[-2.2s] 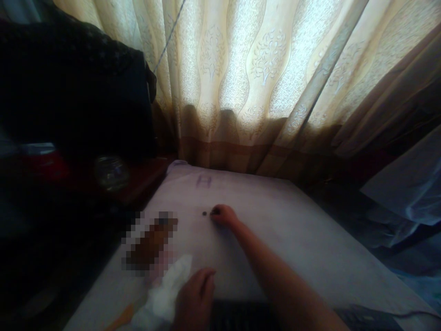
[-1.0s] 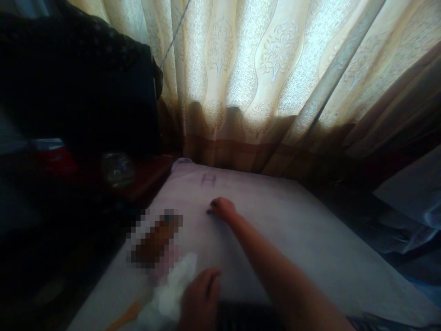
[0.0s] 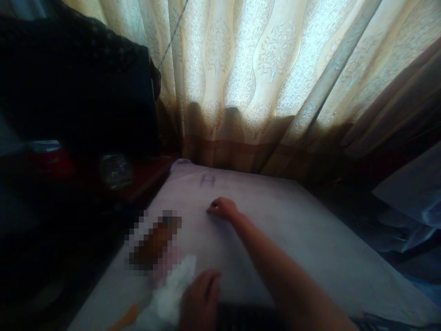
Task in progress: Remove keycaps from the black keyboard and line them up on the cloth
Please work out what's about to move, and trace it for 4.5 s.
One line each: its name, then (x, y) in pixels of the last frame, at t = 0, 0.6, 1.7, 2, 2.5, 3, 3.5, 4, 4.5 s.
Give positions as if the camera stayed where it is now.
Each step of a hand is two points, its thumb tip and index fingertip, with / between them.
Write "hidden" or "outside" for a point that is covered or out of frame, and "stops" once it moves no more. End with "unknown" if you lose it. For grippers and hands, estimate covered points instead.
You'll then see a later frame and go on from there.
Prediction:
wire keycap puller with black handle: hidden hidden hidden hidden hidden (246, 212) (290, 275) (275, 281) (266, 287)
left hand: (214, 280)/(219, 275) (215, 280)/(220, 276) (214, 280)/(220, 275) (214, 280)/(219, 275) (215, 279)/(220, 276) (215, 279)/(220, 274) (221, 286)/(223, 279) stops
right hand: (209, 209)/(211, 207) (212, 212)/(211, 206) (215, 214)/(213, 214) (215, 217)/(213, 214) (214, 216)/(212, 211) (238, 209)/(233, 213) (274, 264)/(268, 280) (262, 291)/(261, 297) (257, 299)/(255, 303)

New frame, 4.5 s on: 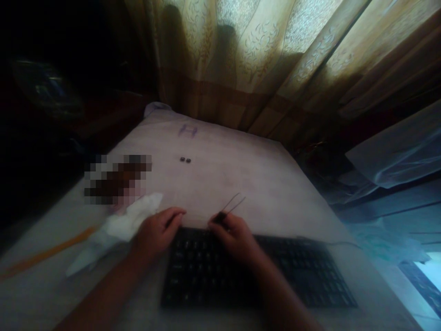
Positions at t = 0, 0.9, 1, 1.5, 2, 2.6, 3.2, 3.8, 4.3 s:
wire keycap puller with black handle: (220, 217) (211, 224) (212, 225) (215, 221) (221, 217) (223, 216) (226, 226) (230, 222) (238, 219)
left hand: (180, 216)/(185, 213) (181, 216)/(185, 214) (181, 216)/(185, 214) (183, 218)/(186, 216) (184, 219)/(187, 216) (201, 241)/(198, 227) (195, 235)/(197, 229) stops
right hand: (210, 225)/(209, 228) (205, 231)/(199, 232) (205, 230)/(200, 231) (206, 228)/(205, 233) (211, 222)/(210, 230) (210, 221)/(208, 230) (210, 224)/(203, 221) (235, 222)/(221, 220) (202, 237)/(195, 228)

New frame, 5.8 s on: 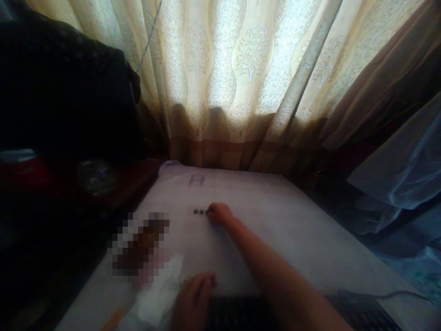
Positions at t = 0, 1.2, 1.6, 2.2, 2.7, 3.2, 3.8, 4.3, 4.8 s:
wire keycap puller with black handle: (266, 279) (266, 279) (273, 285) (312, 273) (437, 318) (421, 312) (355, 299) (332, 291) (264, 279)
left hand: (208, 278)/(214, 277) (210, 280)/(214, 276) (214, 281)/(215, 276) (216, 282)/(216, 278) (216, 280)/(214, 278) (218, 282)/(216, 278) (217, 282)/(217, 283) (218, 282)/(222, 283) (217, 281)/(222, 284)
right hand: (209, 213)/(208, 211) (233, 225)/(228, 225) (280, 275)/(256, 267) (287, 258)/(273, 246) (366, 272)/(356, 264) (360, 270)/(346, 264) (314, 276)/(303, 268) (298, 275)/(294, 274) (249, 283)/(247, 286)

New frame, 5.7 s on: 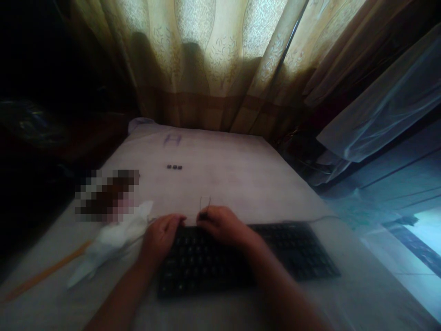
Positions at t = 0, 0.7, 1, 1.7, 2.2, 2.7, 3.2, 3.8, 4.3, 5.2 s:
wire keycap puller with black handle: (203, 215) (205, 211) (207, 209) (215, 201) (205, 207) (213, 201) (223, 203) (233, 205) stops
black keycap: hidden hidden hidden (204, 224) (193, 226) (188, 225) (188, 222) (189, 220) (194, 180) (184, 168)
left hand: (179, 216)/(186, 219) (179, 216)/(186, 218) (180, 216)/(186, 218) (180, 216)/(186, 219) (194, 231)/(191, 223) (189, 226)/(190, 223) (189, 226)/(190, 222) (186, 223)/(191, 223) (176, 212)/(183, 213) (173, 211)/(183, 215)
right hand: (199, 223)/(198, 225) (199, 220)/(198, 223) (201, 217)/(200, 221) (207, 206)/(208, 210) (196, 213)/(194, 217) (206, 203)/(201, 199) (230, 207)/(224, 203) (192, 225)/(188, 220) (197, 184)/(194, 183) (186, 170)/(185, 168)

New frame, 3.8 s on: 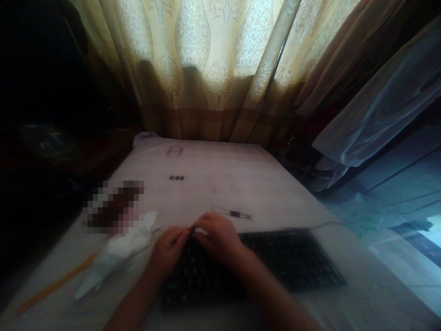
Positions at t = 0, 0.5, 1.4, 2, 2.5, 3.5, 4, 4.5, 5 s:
wire keycap puller with black handle: (235, 214) (235, 214) (235, 214) (235, 214) (235, 214) (235, 213) (237, 211) (233, 206) (223, 213)
black keycap: (192, 230) (195, 191) (186, 179) stops
left hand: (189, 233)/(194, 233) (178, 222)/(185, 223) (176, 221)/(186, 225) (176, 222)/(186, 226) (177, 221)/(185, 223) (182, 223)/(186, 226) stops
right hand: (194, 234)/(191, 230) (198, 194)/(196, 193) (188, 180)/(187, 179) (186, 179)/(189, 176) (212, 192)/(211, 193) (238, 219)/(235, 214) (238, 216)/(235, 214) (226, 211)/(226, 213) (216, 220)/(216, 221)

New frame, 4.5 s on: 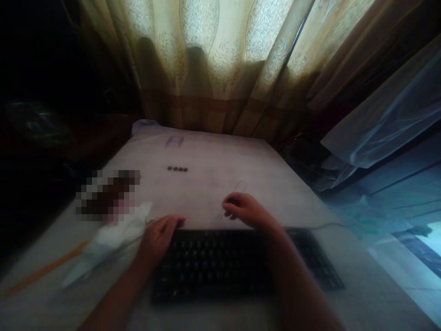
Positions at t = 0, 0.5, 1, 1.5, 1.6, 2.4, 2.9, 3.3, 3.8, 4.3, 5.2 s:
wire keycap puller with black handle: (232, 201) (220, 208) (212, 218) (203, 223) (204, 221) (214, 212) (222, 212) (220, 206) (206, 215) (204, 217) (232, 221)
black keycap: hidden hidden hidden hidden hidden hidden hidden (203, 227) (192, 229) (188, 226) (185, 224)
left hand: (177, 218)/(183, 220) (177, 218)/(183, 220) (178, 218)/(184, 221) (178, 219)/(184, 222) (178, 220)/(184, 222) (182, 221)/(188, 224) (184, 222)/(188, 225) (186, 224)/(188, 225) (190, 235)/(190, 226) (188, 232)/(189, 224) (185, 229)/(187, 220)
right hand: (224, 206)/(224, 208) (213, 215)/(213, 216) (208, 225)/(201, 226) (203, 229)/(200, 234) (203, 229)/(200, 234) (208, 221)/(205, 225) (214, 216)/(213, 219) (210, 211)/(210, 213) (196, 222)/(193, 221) (195, 221)/(190, 220) (239, 220)/(225, 219)

